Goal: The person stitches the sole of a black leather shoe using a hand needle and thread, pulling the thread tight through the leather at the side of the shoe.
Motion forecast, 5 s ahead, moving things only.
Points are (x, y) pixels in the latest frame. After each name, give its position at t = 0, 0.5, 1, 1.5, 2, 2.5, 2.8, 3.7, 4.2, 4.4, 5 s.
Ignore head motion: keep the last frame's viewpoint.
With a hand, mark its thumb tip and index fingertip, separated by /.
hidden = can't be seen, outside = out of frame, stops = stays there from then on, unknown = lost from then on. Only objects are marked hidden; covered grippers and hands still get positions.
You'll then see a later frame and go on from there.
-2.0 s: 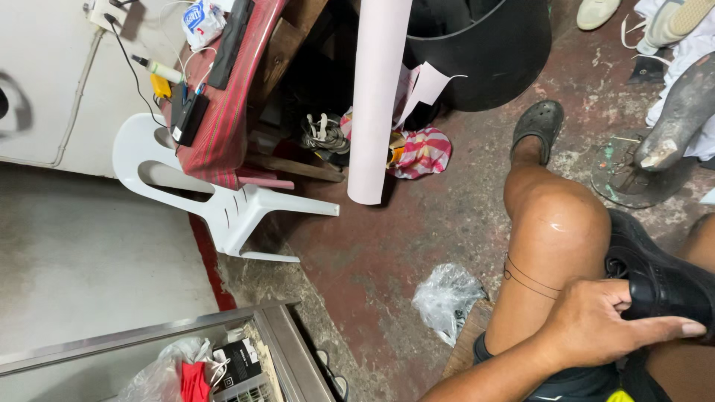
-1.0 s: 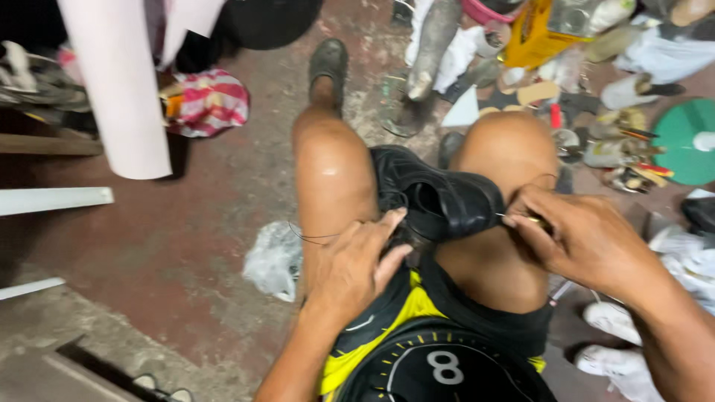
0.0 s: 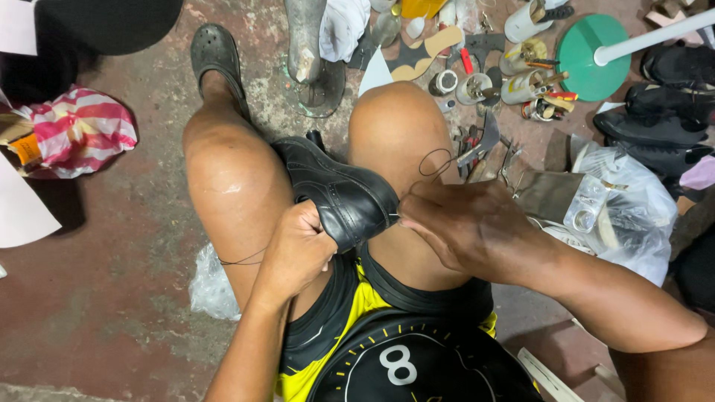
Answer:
black leather shoe: (337, 194) (336, 195) (335, 193) (329, 184) (332, 179) (337, 183) (333, 183) (332, 196) (330, 204) (347, 204) (348, 204)
stitching awl needle: (407, 217) (404, 213) (499, 187) (453, 215) (443, 207) (465, 232) (406, 245) (441, 238) (401, 231) (436, 215) (418, 218)
black stitching thread: (433, 165) (424, 159) (422, 167) (433, 166) (435, 169) (419, 232) (375, 250) (394, 233) (288, 261) (228, 280) (282, 257)
left hand: (360, 219)/(369, 215) (339, 229)/(348, 226) (304, 227)/(303, 211) (404, 233)/(396, 220) (390, 226)/(383, 219) (341, 247)/(339, 213) (391, 261)/(365, 191) (325, 265)/(308, 222) (285, 260)/(268, 262) (323, 266)/(300, 240) (176, 267)/(167, 291)
right hand: (409, 226)/(413, 215) (413, 225)/(411, 205) (460, 197)/(499, 182) (432, 227)/(471, 211) (423, 229)/(458, 207) (434, 250)/(440, 241) (399, 262)/(404, 245) (426, 245)/(404, 208) (363, 250)/(365, 202) (400, 232)/(399, 184) (391, 231)/(393, 186)

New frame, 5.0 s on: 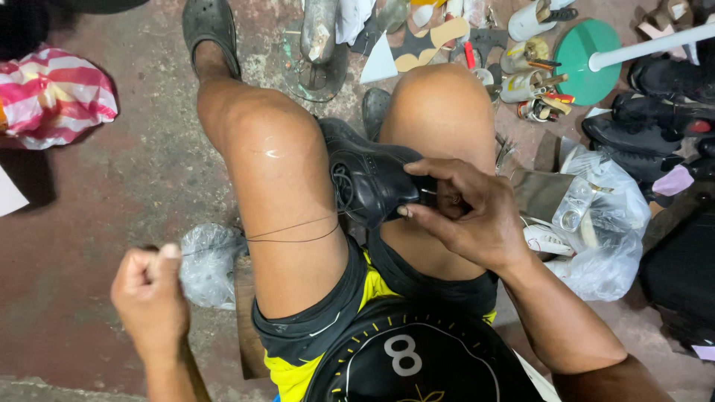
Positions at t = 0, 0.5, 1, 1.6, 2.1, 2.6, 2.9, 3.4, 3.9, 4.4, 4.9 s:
black leather shoe: (371, 176) (380, 168) (379, 168) (370, 173) (368, 178) (365, 152) (365, 151) (359, 149) (353, 155) stops
stitching awl needle: (440, 194) (465, 190) (472, 203) (487, 184) (443, 190) (502, 157) (442, 208) (429, 207) (420, 200) (404, 204) (427, 194)
black stitching thread: (285, 232) (265, 217) (426, 214) (430, 198) (280, 223) (465, 179) (428, 209) (433, 186) (281, 216) stops
left hand: (173, 237)/(162, 263) (381, 208)/(372, 196) (368, 192)/(374, 189) (358, 207)/(376, 183) (356, 206)/(362, 192) (383, 202)/(376, 182) (380, 201)/(373, 180) (384, 202)/(375, 180) (398, 211)/(382, 198) (395, 212)/(383, 195) (195, 244)/(179, 239)
right hand: (410, 208)/(417, 160) (424, 207)/(432, 158) (440, 241)/(448, 142) (449, 199)/(460, 198) (405, 180)/(423, 188) (537, 150)/(513, 166) (456, 216)/(444, 194) (445, 218)/(427, 191) (456, 229)/(429, 193) (413, 207)/(423, 203) (429, 201)/(437, 190)

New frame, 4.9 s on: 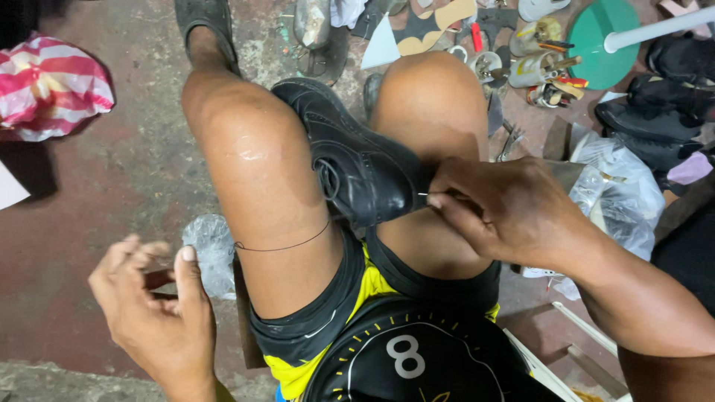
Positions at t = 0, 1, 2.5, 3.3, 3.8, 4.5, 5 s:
black leather shoe: (352, 159) (356, 167) (354, 159) (345, 160) (348, 164) (368, 135) (357, 145)
stitching awl needle: (433, 197) (431, 199) (422, 196) (429, 195) (502, 189) (517, 210) (532, 229)
black stitching thread: (284, 246) (260, 266) hidden (416, 203) (436, 195) (432, 191) (444, 225)
left hand: (196, 248)/(180, 242) (364, 205)/(378, 190) (361, 199)/(376, 189) (357, 207)/(355, 206) (318, 212)/(311, 194) (409, 202)/(409, 198) (403, 238)/(408, 186)
right hand: (436, 204)/(445, 191) (437, 209)/(440, 197) (431, 205)/(433, 195) (427, 210)/(453, 194) (483, 179)/(522, 183) (446, 248)/(456, 207) (488, 249)/(498, 240)

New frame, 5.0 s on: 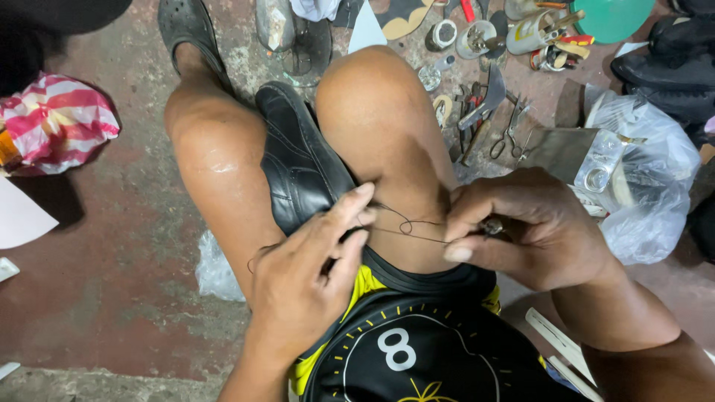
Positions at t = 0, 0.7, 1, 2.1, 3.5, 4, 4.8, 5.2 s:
black leather shoe: (302, 159) (297, 155) (298, 163) (305, 178) (376, 180) (354, 177) (356, 190) (364, 173)
stitching awl needle: (487, 228) (351, 224) (497, 63) (411, 203) (490, 210) (450, 200) hidden hidden
black stitching thread: (404, 228) (342, 229) (394, 164) (385, 158) (510, 159) (274, 232) (445, 153) (461, 155)
left hand: (362, 246)/(355, 196) (380, 245)/(336, 171) (390, 249)/(338, 171) (262, 251)/(238, 214) (396, 222)/(381, 230) (171, 250)/(172, 286) (379, 250)/(373, 242) (390, 241)/(389, 229)
right hand: (445, 252)/(453, 242) (368, 216)/(368, 196) (494, 75)/(502, 66) (380, 255)/(376, 170) (444, 237)/(445, 174) (407, 229)/(402, 170) (421, 250)/(416, 211) (425, 254)/(416, 201)

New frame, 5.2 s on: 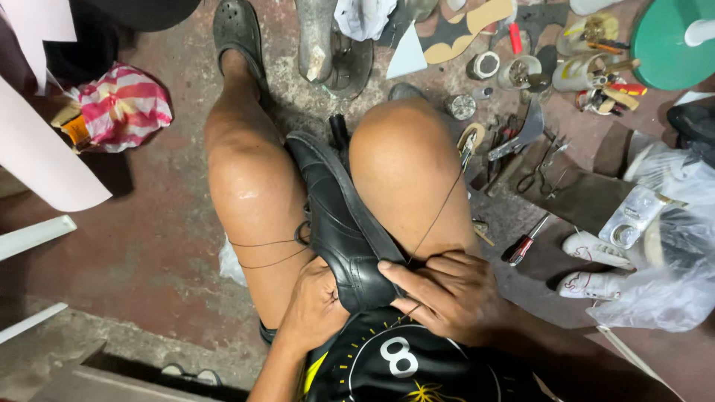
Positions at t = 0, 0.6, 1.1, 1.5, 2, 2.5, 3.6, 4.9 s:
black leather shoe: (344, 226) (306, 238) (302, 243) (293, 241) (306, 240) (308, 237) (300, 236) (307, 231)
stitching awl needle: hidden (390, 287) (383, 309) (378, 285) (421, 294) (381, 299) (365, 287) (404, 278)
black stitching thread: (438, 214) (224, 272) (386, 253) (401, 241) (399, 256) (410, 235) (410, 235) (284, 312)
left hand: (367, 288)/(367, 276) (322, 285)/(315, 287) (323, 303)/(320, 290) (323, 298)/(314, 289) (331, 308)/(331, 284) (336, 300)/(337, 279) (350, 301)/(342, 281) (242, 324)/(247, 323)
right hand: (398, 306)/(388, 259) (378, 307)/(386, 271) (360, 313)/(371, 319) (351, 285)/(366, 292) (419, 291)/(397, 267) (404, 311)/(377, 286) (380, 300)/(380, 292) (392, 279)/(401, 270)

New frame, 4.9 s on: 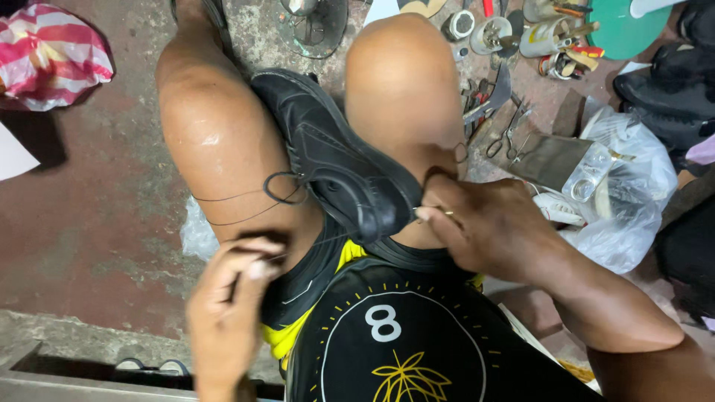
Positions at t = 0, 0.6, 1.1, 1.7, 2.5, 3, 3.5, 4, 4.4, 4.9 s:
black leather shoe: (337, 159) (344, 158) (334, 164) (330, 169) (344, 176) (333, 171) (319, 160) (327, 162) (321, 159) (317, 156)
stitching awl needle: (438, 213) (466, 207) (427, 221) (407, 227) (450, 216) (478, 232) (418, 229) (449, 248) (456, 263) (558, 71)
black stitching thread: (307, 246) (233, 230) (261, 223) (451, 170) (448, 176) (418, 222) (412, 213) (385, 251) (401, 264) (414, 183)
left hand: (262, 256)/(267, 255) (334, 252)/(319, 244) (344, 217)/(349, 215) (366, 229)/(368, 226) (374, 231)/(367, 232) (295, 242)/(290, 216) (379, 251)/(372, 244) (320, 249)/(312, 230) (372, 274)/(365, 212) (399, 281)/(340, 188)
right hand: (425, 214)/(435, 205) (445, 212)/(451, 207) (428, 228)/(433, 219) (416, 236)/(423, 231) (440, 232)/(487, 213) (446, 243)/(488, 225) (407, 254)/(440, 227) (417, 272)/(422, 258) (421, 286)/(428, 271) (518, 89)/(540, 78)

